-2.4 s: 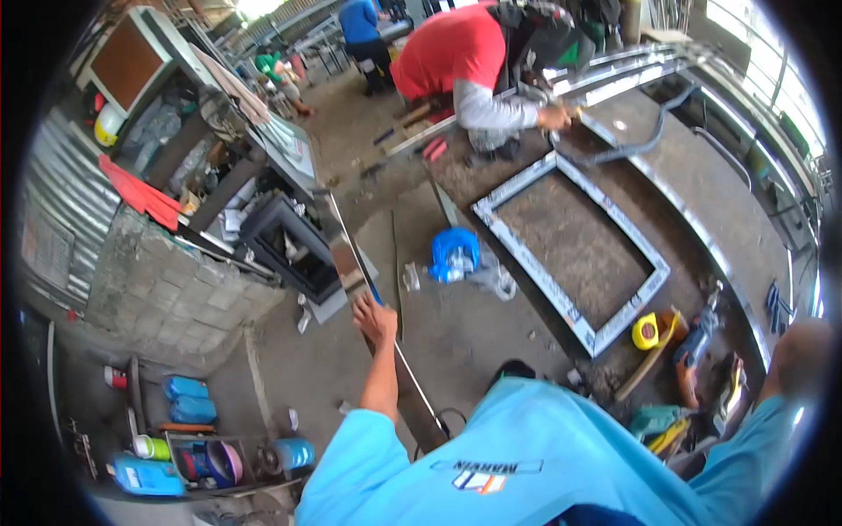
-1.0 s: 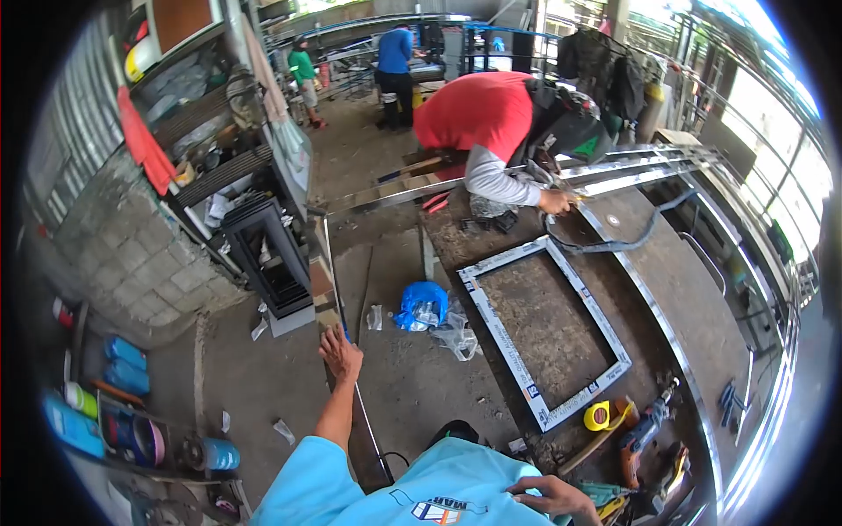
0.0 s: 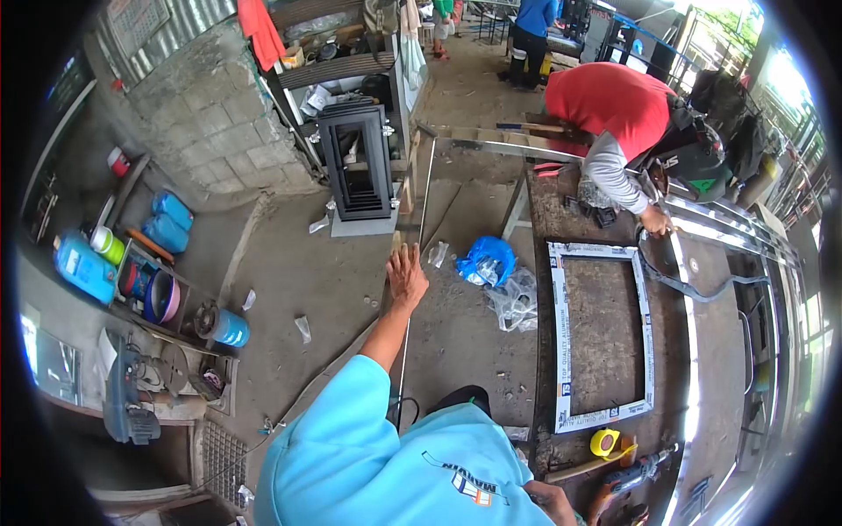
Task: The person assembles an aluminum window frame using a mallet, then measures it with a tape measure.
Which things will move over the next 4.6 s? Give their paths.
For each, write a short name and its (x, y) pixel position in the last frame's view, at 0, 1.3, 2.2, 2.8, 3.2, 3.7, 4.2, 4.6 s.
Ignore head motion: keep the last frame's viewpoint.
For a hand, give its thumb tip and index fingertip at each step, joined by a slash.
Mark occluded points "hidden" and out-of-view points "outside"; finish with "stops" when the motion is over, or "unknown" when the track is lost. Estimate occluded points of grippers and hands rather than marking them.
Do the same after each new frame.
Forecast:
yellow tape measure: (604, 443) (604, 443) (604, 443) (604, 443) (607, 440) (610, 446) (539, 312) (451, 188)
right hand: (527, 494)/(522, 488) (539, 520)/(532, 512) (531, 463)/(526, 454) (536, 487)/(522, 486) (596, 433)/(619, 434) (608, 433)/(624, 425) (559, 284)/(530, 291) (439, 194)/(430, 197)

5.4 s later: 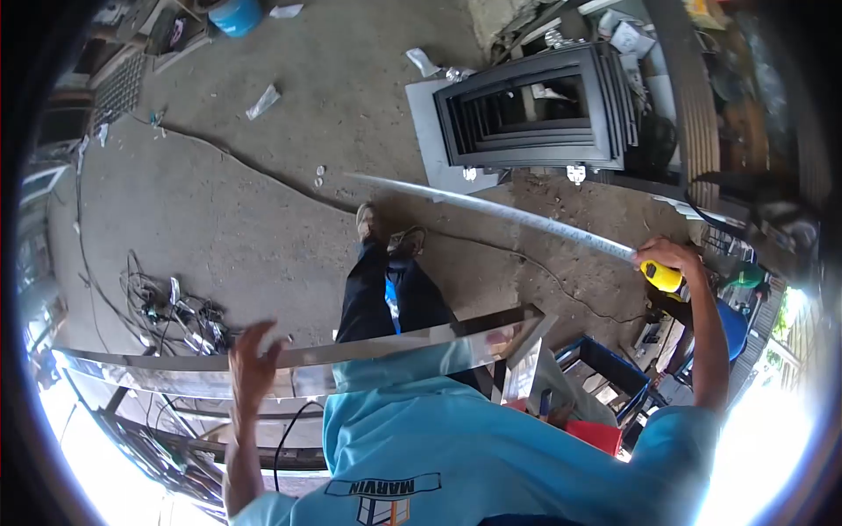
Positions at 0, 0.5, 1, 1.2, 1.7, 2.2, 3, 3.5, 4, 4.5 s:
yellow tape measure: (662, 274) (654, 203) (637, 199) (636, 198) (642, 183) (641, 183) (605, 213) (287, 488) (210, 495) (190, 478)
left hand: (282, 342)/(271, 324) (283, 345)/(285, 342) (282, 343)/(285, 342) (283, 348)/(283, 345) (279, 351)/(277, 348) (287, 348)/(275, 346) (288, 346)/(287, 343) (204, 438)/(189, 390) (244, 511)/(243, 500) (338, 465)/(347, 462)
right hand: (636, 255)/(639, 259) (633, 192)/(637, 193) (619, 185)/(619, 186) (620, 186)/(623, 187) (625, 164)/(634, 166) (626, 166)/(632, 168) (593, 187)/(590, 194) (262, 423)/(283, 418) (205, 461)/(206, 455) (201, 460)/(200, 452)

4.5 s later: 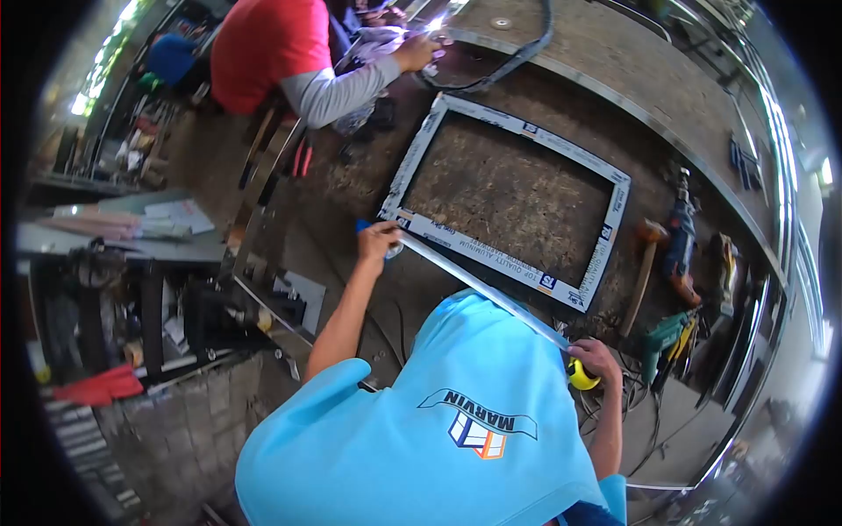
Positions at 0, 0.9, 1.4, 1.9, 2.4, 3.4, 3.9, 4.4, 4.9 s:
yellow tape measure: (583, 373) (594, 352) (600, 355) (607, 358) (608, 353) (601, 356) stops
left hand: (400, 232)/(397, 222) (373, 220)/(370, 216) (371, 218)/(368, 215) (376, 221)/(373, 217) (372, 223)/(367, 218) (375, 214)/(370, 213) stops
right hand: (571, 350)/(573, 348) (588, 319)/(589, 322) (595, 324)/(598, 328) (597, 326)/(600, 329) (599, 321)/(601, 327) (596, 324)/(598, 328) stops

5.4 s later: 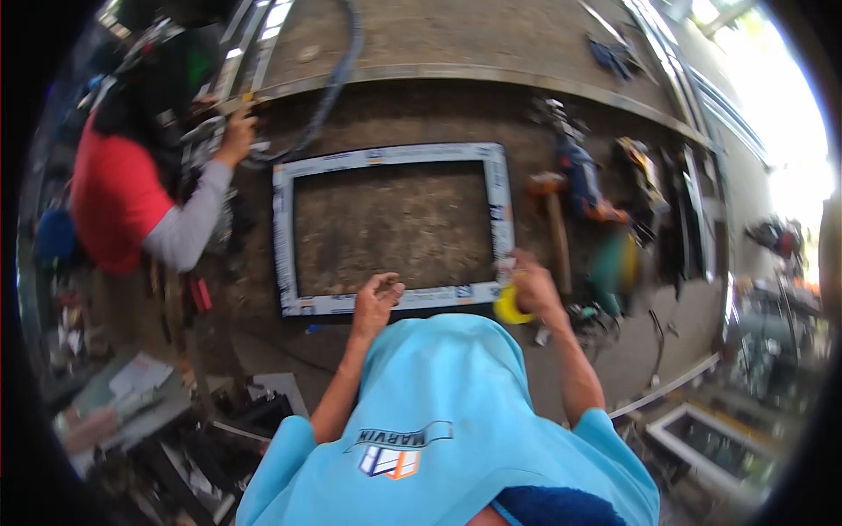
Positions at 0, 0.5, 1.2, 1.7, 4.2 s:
yellow tape measure: (512, 305) (597, 233) stops
aluminum window frame with white printed film: (392, 229) (392, 229) (438, 223) (533, 201) hidden
left hand: (402, 285)/(396, 276) (306, 281)/(268, 278) (322, 277)/(291, 267) (425, 198)/(396, 165) (419, 360)/(409, 359)
right hand: (506, 270)/(508, 253) (517, 234)/(534, 223) (544, 256)/(575, 240) (614, 286)/(636, 274) (496, 268)/(492, 263)

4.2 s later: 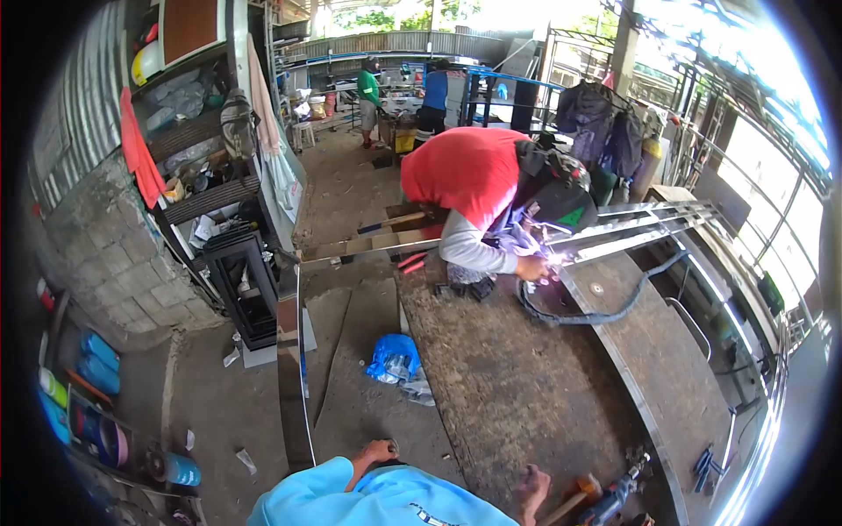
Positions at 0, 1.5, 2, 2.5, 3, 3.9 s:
left hand: (397, 457)/(391, 449) (368, 405)/(362, 404) (368, 407)/(360, 406) (374, 401)/(368, 401) (370, 395)/(363, 392) (371, 423)/(364, 421)
right hand: (528, 472)/(529, 469) (446, 367)/(458, 354) (446, 366)/(459, 353) (446, 364)/(460, 352) (454, 370)/(468, 358) (459, 373)/(471, 361)

